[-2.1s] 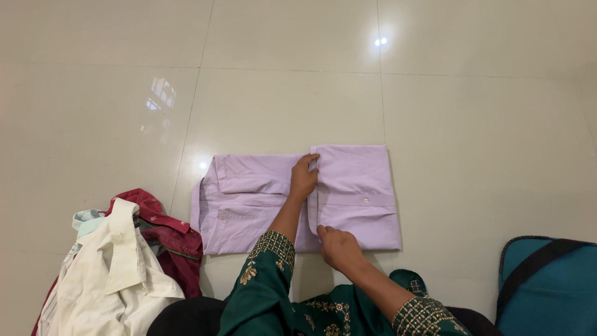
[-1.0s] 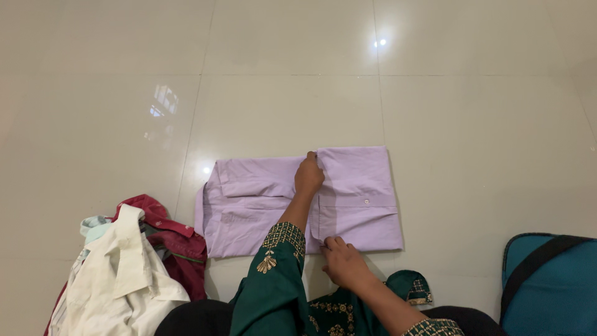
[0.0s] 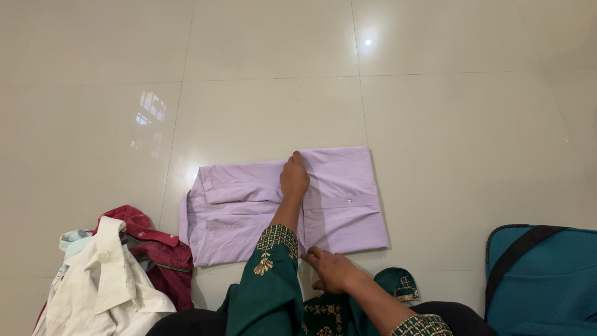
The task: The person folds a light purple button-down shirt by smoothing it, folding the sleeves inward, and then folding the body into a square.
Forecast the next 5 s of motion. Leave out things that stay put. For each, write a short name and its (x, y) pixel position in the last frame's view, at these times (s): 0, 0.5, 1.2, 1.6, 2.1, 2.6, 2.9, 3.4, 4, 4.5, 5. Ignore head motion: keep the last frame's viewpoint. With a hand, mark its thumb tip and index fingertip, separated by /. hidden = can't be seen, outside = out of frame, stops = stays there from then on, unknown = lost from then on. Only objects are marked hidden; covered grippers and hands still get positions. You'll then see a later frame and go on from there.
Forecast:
left hand: (298, 172)/(296, 154) (303, 224)/(303, 202) (324, 251)/(314, 225) (322, 253)/(312, 226) (355, 173)/(351, 173) (359, 147)/(360, 146) stops
right hand: (315, 289)/(304, 254) (326, 241)/(325, 230) (385, 224)/(392, 227) (378, 218)/(385, 220) (386, 236)/(399, 240) (380, 242)/(392, 250) (386, 246)/(394, 242) (396, 242)/(400, 240) (390, 241)/(394, 241) (389, 241)/(392, 240) (385, 243)/(392, 244)

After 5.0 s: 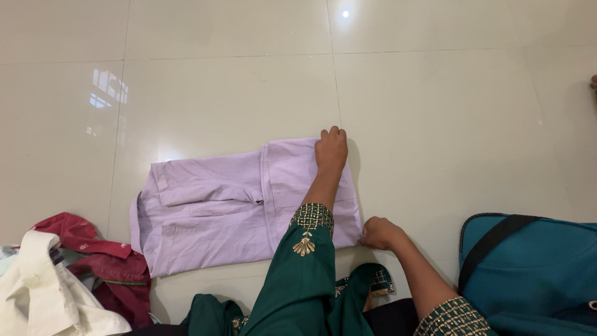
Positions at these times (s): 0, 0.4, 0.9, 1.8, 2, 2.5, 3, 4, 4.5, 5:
light purple button-down shirt: (250, 205) (250, 205) (252, 208) (261, 212) stops
left hand: (338, 141)/(339, 141) (337, 140)/(338, 137) (342, 139)/(337, 136) (289, 258)/(264, 236) (293, 259)/(263, 237) (294, 255)/(263, 232) (293, 256)/(262, 233) (321, 256)/(304, 231) (341, 244)/(330, 220) (314, 240)/(291, 219)
right hand: (361, 242)/(369, 241) (358, 238)/(368, 241) (361, 244)/(372, 247) (360, 239)/(360, 230) (354, 271)/(361, 264) outside outside (366, 245)/(362, 234) (345, 233)/(343, 209) (346, 234)/(345, 210)

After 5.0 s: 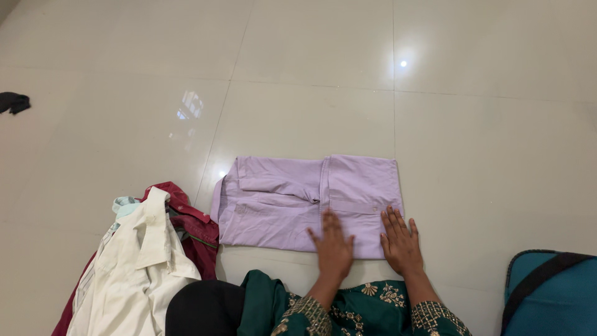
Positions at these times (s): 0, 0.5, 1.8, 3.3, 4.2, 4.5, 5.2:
left hand: (353, 235)/(334, 214) (358, 218)/(331, 199) (268, 233)/(267, 231) (282, 204)/(283, 204) (259, 220)/(263, 197) (259, 219)/(254, 201) (267, 219)/(257, 209)
right hand: (383, 235)/(384, 212) (382, 235)/(384, 212) (404, 207)/(415, 201) (311, 195)/(320, 191) (374, 235)/(405, 222) (375, 235)/(405, 223) (370, 215)/(379, 207)

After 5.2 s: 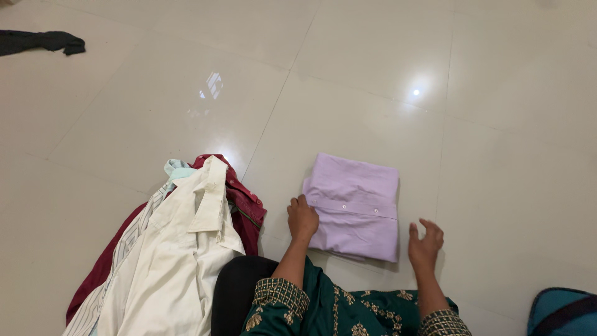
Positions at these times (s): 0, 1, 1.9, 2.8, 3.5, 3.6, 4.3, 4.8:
light purple button-down shirt: (353, 207) (358, 206) (362, 212) stops
left hand: (313, 208)/(304, 198) (309, 194)/(296, 182) (362, 250)/(363, 228) (357, 255)/(361, 252) (336, 254)/(335, 252) (342, 253)/(337, 253) (389, 256)/(395, 238) (379, 248)/(368, 224)
right hand: (412, 225)/(421, 219) (387, 225)/(399, 208) (398, 242)/(407, 225) (383, 260)/(381, 254) (379, 250)/(379, 252) (379, 250)/(378, 253) (404, 244)/(412, 230) (395, 248)/(401, 230)

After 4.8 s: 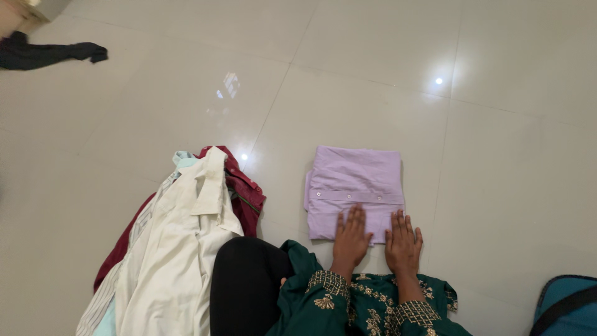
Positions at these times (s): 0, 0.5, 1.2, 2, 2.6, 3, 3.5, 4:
left hand: (372, 230)/(361, 207) (346, 223)/(332, 202) (354, 229)/(338, 204) (350, 221)/(333, 199) (340, 217)/(318, 198) (350, 207)/(330, 188) (381, 193)/(370, 168) (351, 180)/(337, 157)
right hand: (388, 230)/(395, 212) (388, 230)/(395, 213) (387, 230)/(393, 214) (386, 231)/(391, 214) (386, 224)/(394, 207) (363, 217)/(369, 198) stops

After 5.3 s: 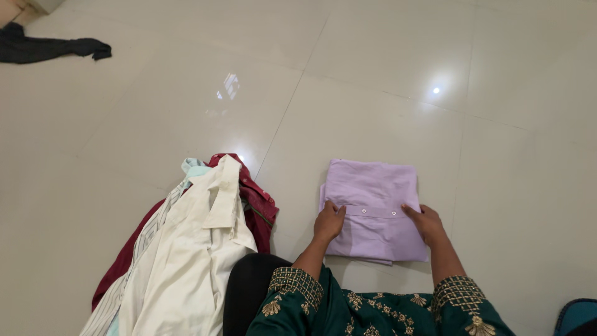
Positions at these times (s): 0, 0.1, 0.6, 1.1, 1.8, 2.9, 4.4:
light purple button-down shirt: (373, 211) (374, 206) (431, 153) (398, 223) (396, 233) (402, 230) (401, 224)
left hand: (344, 207)/(335, 211) (345, 203)/(337, 210) (337, 193)/(347, 205) (342, 207)/(330, 202) (350, 220)/(341, 219) (384, 178)/(375, 174) (365, 187)/(361, 193)
right hand: (404, 206)/(412, 207) (407, 198)/(412, 198) (426, 177)/(425, 162) (387, 267)/(378, 247) (406, 257)/(407, 250) (454, 223)/(454, 224) (444, 236)/(442, 240)

